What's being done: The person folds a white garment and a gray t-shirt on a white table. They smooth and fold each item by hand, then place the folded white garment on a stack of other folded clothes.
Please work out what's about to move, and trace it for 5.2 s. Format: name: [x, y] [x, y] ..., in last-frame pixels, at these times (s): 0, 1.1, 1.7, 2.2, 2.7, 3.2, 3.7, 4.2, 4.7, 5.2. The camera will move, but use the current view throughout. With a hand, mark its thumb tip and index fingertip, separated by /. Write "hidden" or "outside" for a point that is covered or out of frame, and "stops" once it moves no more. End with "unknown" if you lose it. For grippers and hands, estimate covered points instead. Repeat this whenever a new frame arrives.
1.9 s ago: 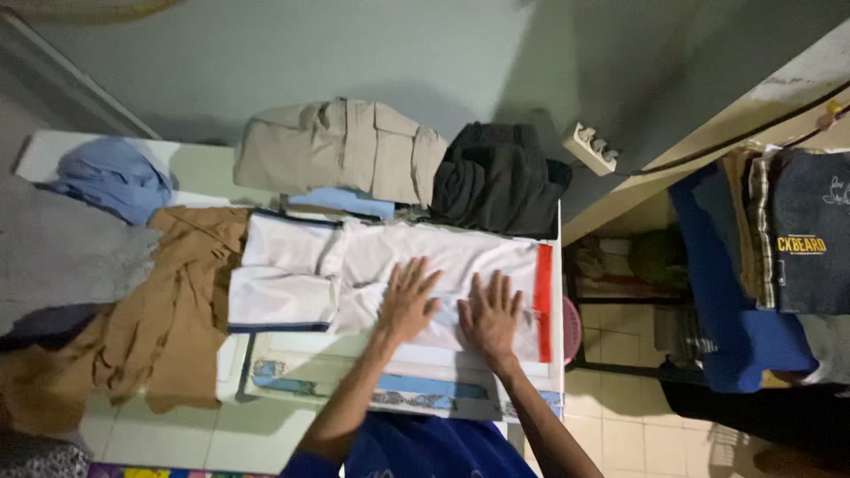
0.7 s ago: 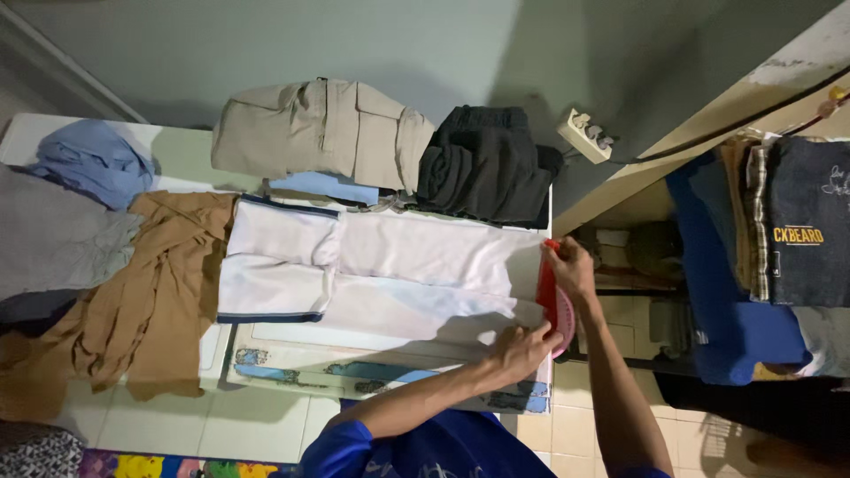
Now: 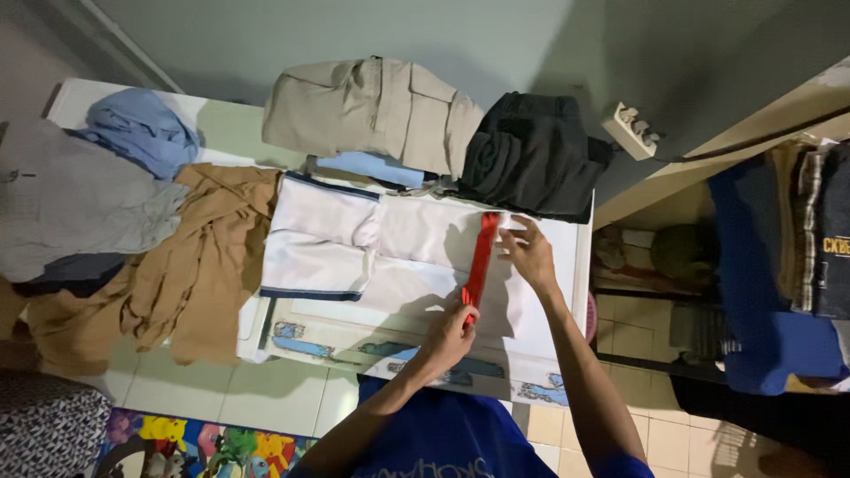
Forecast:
white garment with navy and red trim: [392, 259] [403, 259] [408, 255] [411, 252] [420, 253] [422, 257] [448, 268] [418, 270] [426, 268] [430, 266]
left hand: [473, 323]/[474, 313] [475, 308]/[472, 287] [476, 313]/[472, 277] [518, 324]/[548, 318] [531, 342]/[538, 334] [538, 342]/[544, 334] [564, 361]/[552, 359] [460, 335]/[461, 325] [467, 335]/[470, 316] [495, 344]/[494, 334]
right hand: [506, 231]/[512, 218] [506, 314]/[505, 301] [505, 316]/[508, 303] [549, 242]/[551, 239] [550, 229]/[558, 232] [560, 230]/[566, 233] [592, 240]/[593, 242] [509, 251]/[516, 254] [496, 330]/[498, 315] [514, 313]/[517, 299]

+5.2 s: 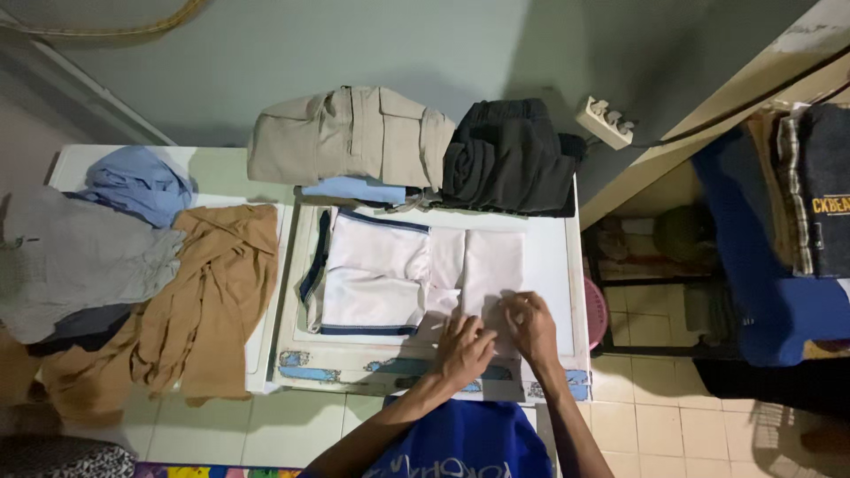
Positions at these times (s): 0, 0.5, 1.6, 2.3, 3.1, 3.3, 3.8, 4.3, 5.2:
white garment with navy and red trim: [418, 276] [413, 275] [370, 275] [363, 274] [371, 272] stops
left hand: [492, 345]/[490, 335] [481, 342]/[488, 305] [430, 337]/[433, 302] [424, 339]/[428, 301] [420, 331]/[429, 295] [422, 329]/[429, 296] [434, 296]/[436, 270] [439, 260]/[438, 230] [435, 304]/[438, 274]
right hand: [505, 311]/[506, 297] [483, 338]/[493, 299] [439, 329]/[442, 294] [430, 330]/[440, 296] [433, 332]/[443, 297] [440, 333]/[446, 297] [466, 290]/[461, 269] [446, 259]/[460, 231] [461, 274]/[471, 252]

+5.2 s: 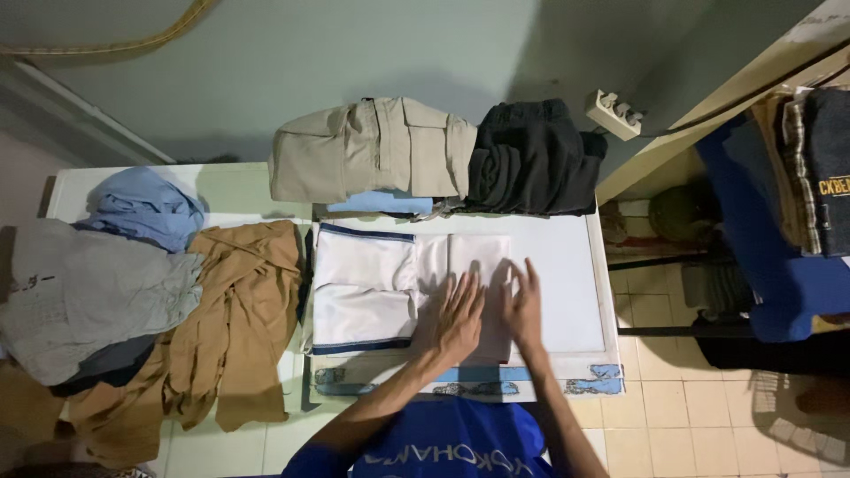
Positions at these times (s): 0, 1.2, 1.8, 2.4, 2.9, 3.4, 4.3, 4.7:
white garment with navy and red trim: [409, 291] [431, 284] [424, 293] [411, 296] [449, 303] [484, 304] [480, 277] [484, 276]
left hand: [479, 316]/[480, 286] [526, 347]/[525, 344] [475, 351]/[479, 338] [440, 349]/[425, 318] [452, 368]/[454, 335] [486, 341]/[479, 309] [467, 300]/[473, 274] [467, 292]/[475, 267]
right hand: [503, 285]/[510, 261] [527, 246]/[533, 250] [474, 239]/[481, 239] [417, 281]/[411, 255] [462, 298]/[470, 270] [499, 313]/[514, 280] [483, 286]/[504, 259] [508, 288]/[518, 262]

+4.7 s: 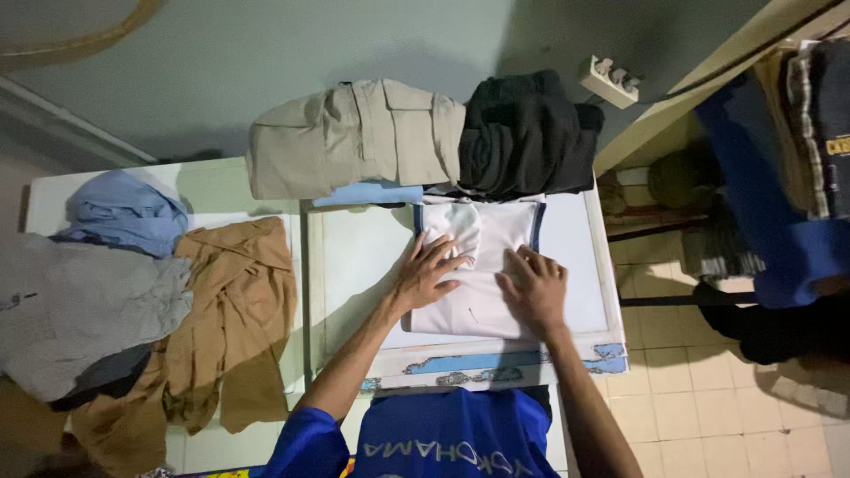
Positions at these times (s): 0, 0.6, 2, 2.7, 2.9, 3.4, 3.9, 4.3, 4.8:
white garment with navy and red trim: [475, 266] [474, 269] [475, 265] [476, 272] [472, 271] [465, 277] [466, 273] [459, 276] [461, 280]
left hand: [458, 283]/[465, 257] [459, 312]/[459, 278] [473, 302]/[470, 269] [450, 295]/[442, 261] [468, 306]/[471, 278] [461, 322]/[464, 290] [464, 319]/[466, 287] [469, 331]/[462, 289] [450, 356]/[455, 325]
right hand: [500, 277]/[510, 250] [497, 306]/[505, 276] [480, 295]/[491, 266] [509, 299]/[536, 273] [507, 302]/[528, 275] [514, 305]/[517, 289] [520, 311]/[517, 299] [480, 355]/[483, 324] [492, 343]/[486, 329]

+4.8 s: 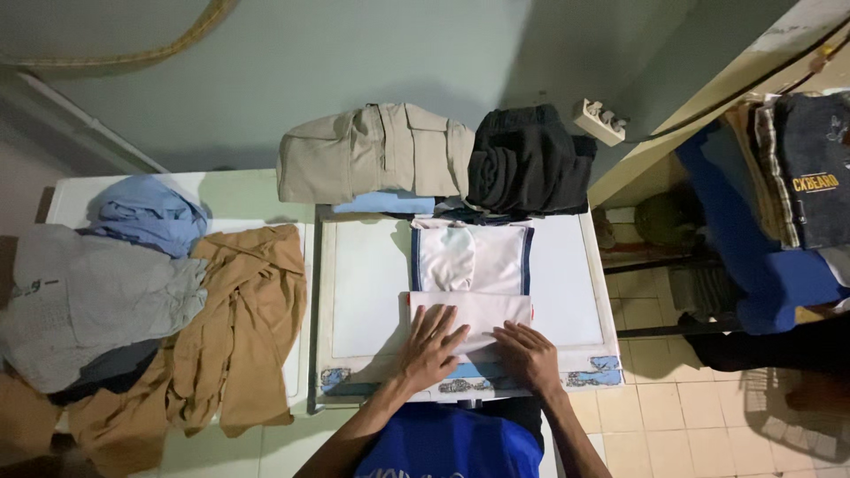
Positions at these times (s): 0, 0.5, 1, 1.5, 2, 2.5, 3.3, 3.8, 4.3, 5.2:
white garment with navy and red trim: [471, 285] [466, 283] [466, 278] [469, 281] [474, 271] [472, 271] [482, 266] [480, 265] [480, 266] [470, 306]
left hand: [458, 360]/[465, 328] [426, 351]/[433, 328] [421, 335]/[422, 327] [422, 286]/[418, 276] [432, 242]/[426, 238] [427, 244]/[419, 238] [462, 234]/[462, 224] [470, 237]/[463, 235] [467, 242]/[468, 226] [448, 286]/[452, 264]
right hand: [500, 347]/[495, 332] [511, 361]/[504, 330] [526, 348]/[516, 329] [532, 291]/[534, 282] [523, 246]/[530, 243] [524, 245]/[532, 245] [521, 243]/[521, 236] [512, 238]/[514, 229] [503, 233]/[508, 219] [501, 291]/[502, 268]

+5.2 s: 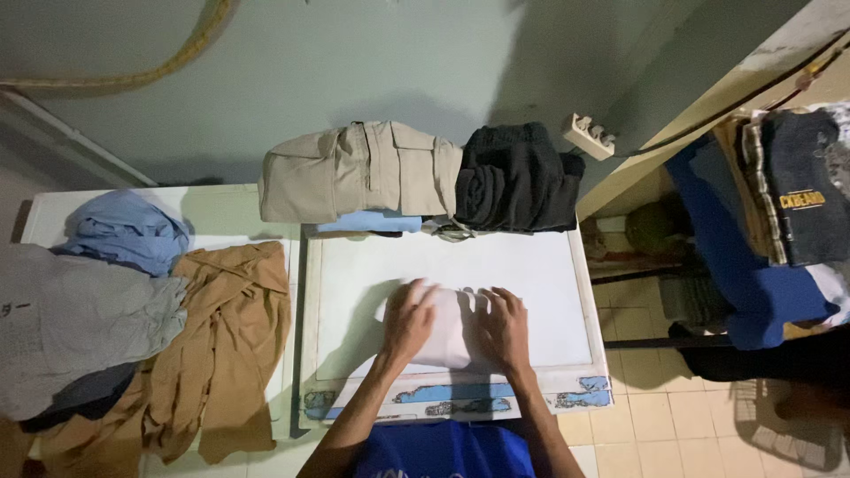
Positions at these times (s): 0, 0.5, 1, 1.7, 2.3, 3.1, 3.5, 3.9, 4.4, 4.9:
white garment with navy and red trim: [454, 328] [459, 327] [462, 326] [460, 306] [456, 304] [465, 323] [471, 324] [477, 334] [481, 350] [476, 351]
left hand: [432, 307]/[436, 285] [404, 306]/[398, 306] [405, 304]/[400, 303] [405, 285]/[399, 275] [439, 290]/[428, 262] [425, 330]/[406, 310] [434, 329]/[411, 314] [440, 339]/[425, 327] [447, 359]/[436, 346] [433, 357]/[425, 343]
right hand: [485, 313]/[486, 289] [515, 312]/[527, 315] [524, 318]/[528, 317] [518, 294]/[529, 290] [476, 296]/[485, 271] [498, 325]/[512, 333] [506, 330]/[512, 321] [510, 336]/[517, 326] [521, 346]/[523, 335] [523, 339]/[517, 337]

